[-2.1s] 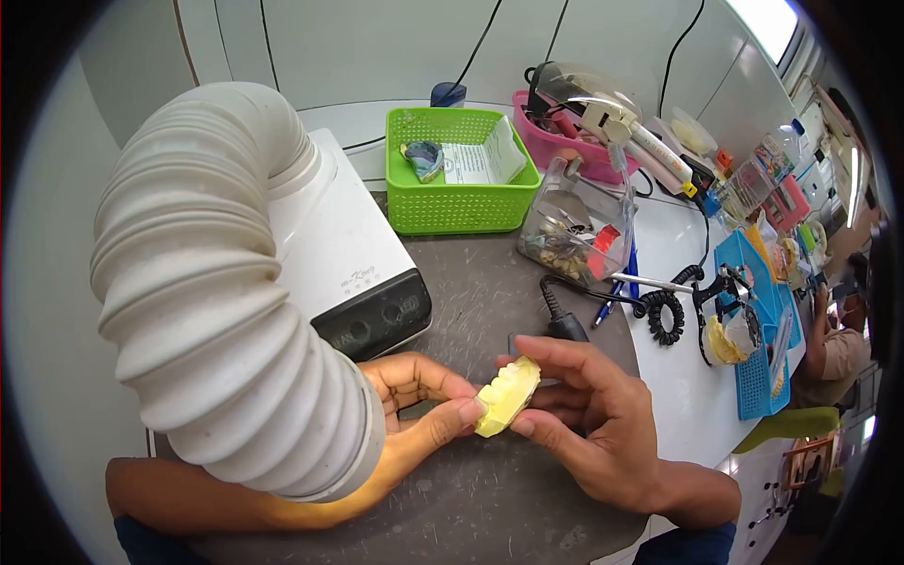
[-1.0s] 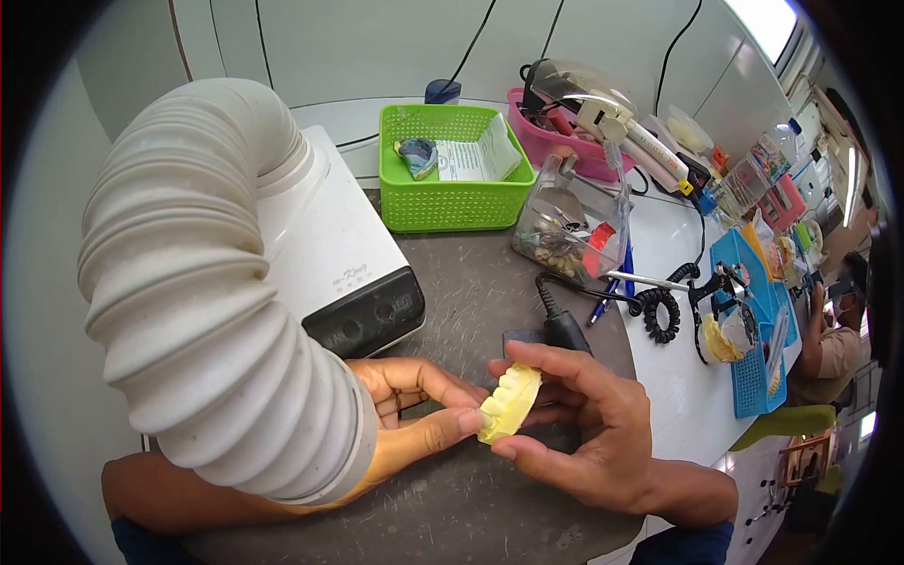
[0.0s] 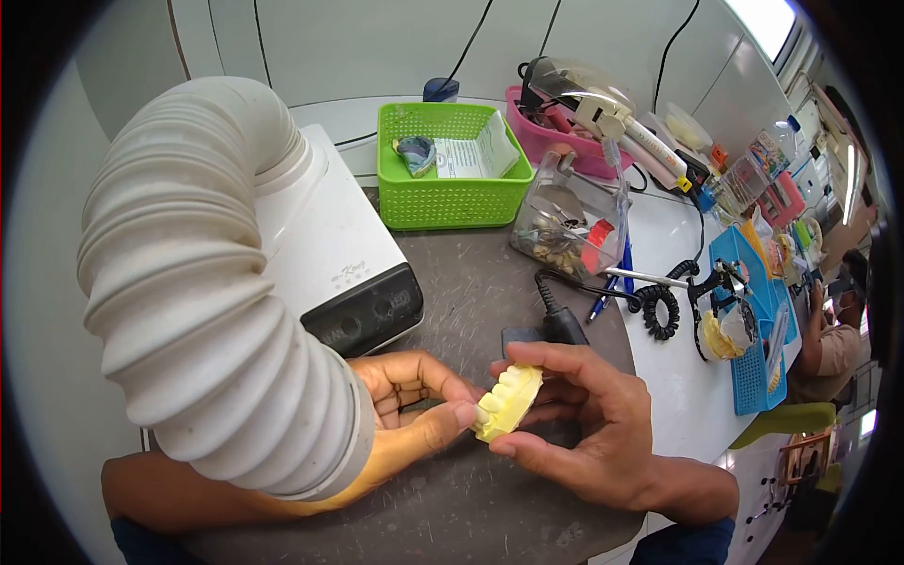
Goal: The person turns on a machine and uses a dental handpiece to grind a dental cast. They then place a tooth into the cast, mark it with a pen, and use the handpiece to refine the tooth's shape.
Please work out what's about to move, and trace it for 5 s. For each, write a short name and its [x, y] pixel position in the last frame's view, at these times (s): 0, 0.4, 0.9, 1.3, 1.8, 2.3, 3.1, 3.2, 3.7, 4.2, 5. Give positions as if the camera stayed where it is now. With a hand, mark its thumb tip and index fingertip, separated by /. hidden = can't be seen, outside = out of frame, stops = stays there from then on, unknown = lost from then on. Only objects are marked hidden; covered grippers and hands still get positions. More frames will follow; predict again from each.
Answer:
yellow dental cast: [510, 401] [510, 402] [508, 402] [500, 406] [498, 408] [497, 412] [502, 410] [503, 413] [497, 417] [498, 426] [484, 427]
small white tooth crown: [480, 415] [482, 417] [482, 413] [480, 415] [482, 416] [486, 421] [501, 408] [507, 409] [511, 409] [513, 417] [513, 426]
left hand: [470, 414]/[469, 410] [469, 418]/[465, 414] [473, 416]/[468, 412] [470, 414]/[467, 413] [471, 416]/[463, 422] [468, 407]/[468, 418] [473, 436]/[483, 402] [473, 447]/[490, 403] [468, 442]/[486, 404] [466, 437]/[489, 402] [477, 458]/[485, 402]
right hand: [500, 447]/[512, 346] [497, 445]/[508, 347] [499, 442]/[507, 348] [499, 442]/[499, 349] [501, 444]/[500, 344] [505, 445]/[496, 353] [504, 448]/[510, 362] [504, 447]/[516, 366] [502, 451]/[523, 376] [495, 456]/[532, 392] [493, 463]/[525, 404]

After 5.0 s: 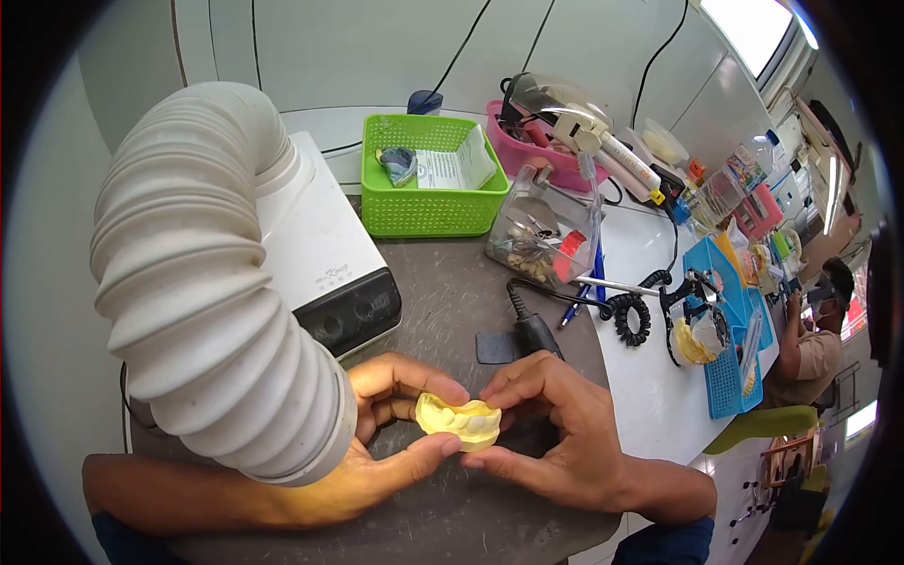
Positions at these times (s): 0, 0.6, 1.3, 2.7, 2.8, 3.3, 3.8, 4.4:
yellow dental cast: [459, 421] [457, 431] [446, 423] [429, 437] [429, 437] hidden hidden hidden
small white tooth crown: [487, 422] [478, 438] [478, 429] hidden hidden hidden hidden hidden
black dental handpiece: [535, 336] [535, 336] [535, 336] [610, 424] [573, 466] [492, 524] [493, 523] [485, 526]
left hand: [453, 452]/[460, 399] [458, 470]/[461, 409] [450, 452]/[455, 409] [350, 440]/[345, 403] [354, 442]/[344, 400] [359, 432]/[323, 372] [353, 447]/[329, 401] [355, 454]/[326, 402]
right hand: [469, 458]/[498, 401] [481, 450]/[492, 400] [488, 434]/[486, 419] [535, 442]/[530, 401] [478, 463]/[474, 401] [397, 472]/[424, 436] [394, 468]/[412, 434] [391, 475]/[411, 440]

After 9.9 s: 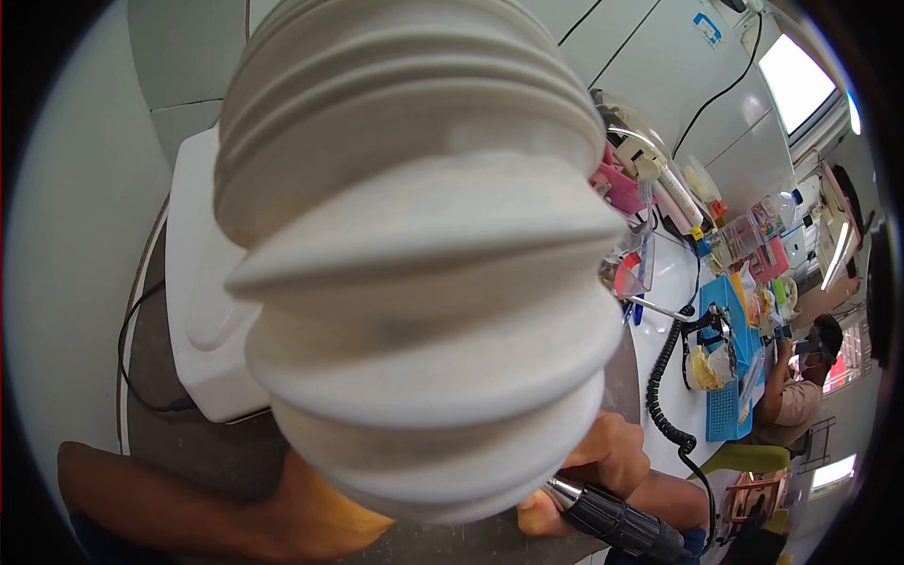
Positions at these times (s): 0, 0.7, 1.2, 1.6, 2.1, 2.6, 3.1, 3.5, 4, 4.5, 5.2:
yellow dental cast: hidden hidden hidden hidden hidden hidden [523, 430] [523, 430] [523, 430] [523, 429] [500, 431]
small white tooth crown: hidden hidden hidden hidden hidden hidden hidden hidden [505, 445] [578, 413] [539, 439]
black dental handpiece: [607, 518] [607, 518] [607, 517] [607, 516] [609, 516] [639, 495] [661, 385] [617, 376] [616, 362] stops

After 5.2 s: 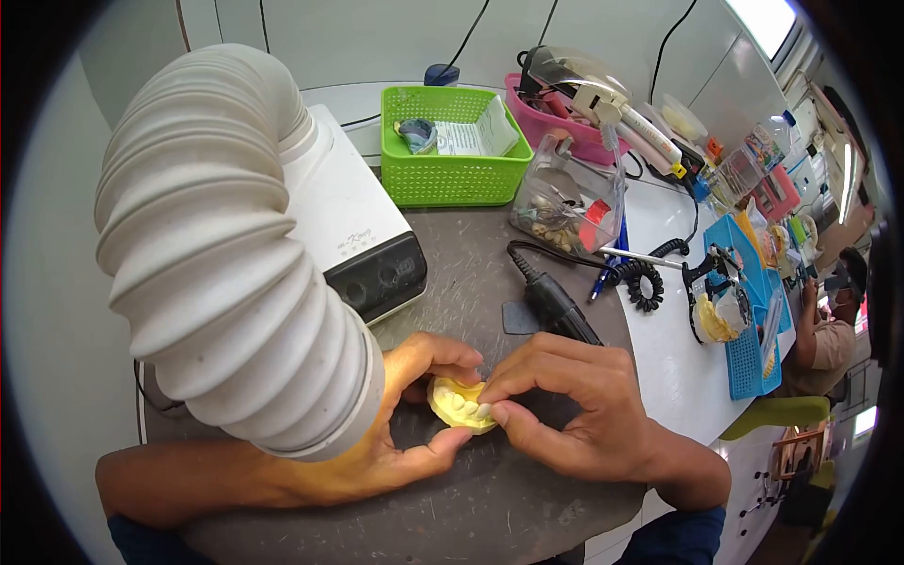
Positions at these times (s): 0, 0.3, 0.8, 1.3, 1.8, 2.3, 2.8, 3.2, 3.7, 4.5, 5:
yellow dental cast: [460, 405] [461, 403] [461, 399] [470, 398] [471, 403] [473, 405] [473, 404] [472, 410] [475, 394] stops
small white tooth crown: [483, 410] [482, 407] [479, 397] [491, 391] [492, 398] [492, 400] [492, 392] [493, 406] [488, 391] stops
blue pen with silver tip: [605, 274] [605, 274] [605, 274] [605, 274] [605, 274] [605, 274] [605, 274] hidden hidden [680, 288] [674, 302]
right hand: [504, 409]/[497, 395] [503, 407]/[496, 391] [497, 413]/[498, 382] [490, 424]/[498, 369] [493, 427]/[505, 379] [493, 431]/[509, 378] [494, 436]/[505, 373] [606, 350]/[624, 296] [621, 299]/[612, 282] [757, 206]/[724, 277] [745, 225]/[718, 300]

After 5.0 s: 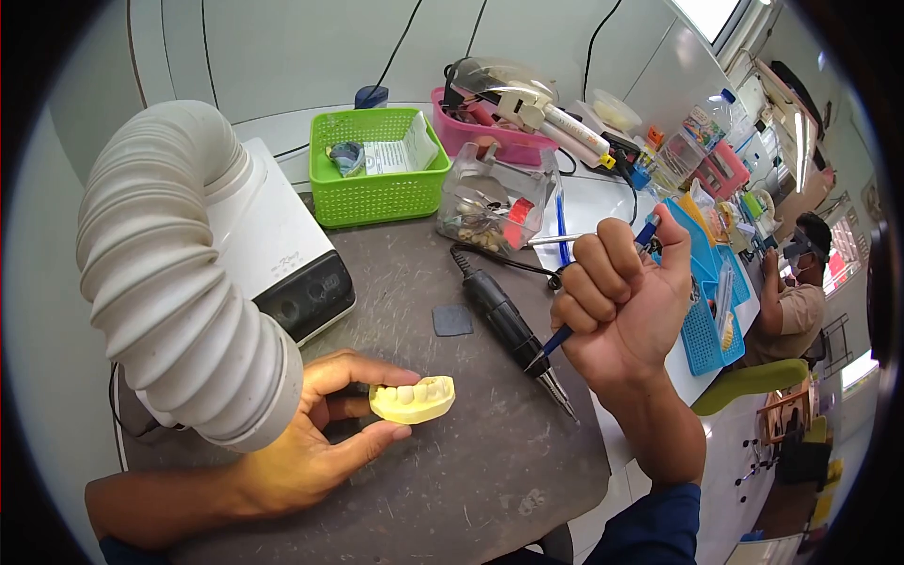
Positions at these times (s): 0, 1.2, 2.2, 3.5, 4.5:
blue pen with silver tip: [600, 287] [550, 335] [517, 414] [492, 433] [492, 432]
right hand: [665, 201]/[640, 278] [658, 335]/[528, 315] [479, 414]/[492, 382] [453, 434]/[475, 409] [457, 432]/[472, 405]

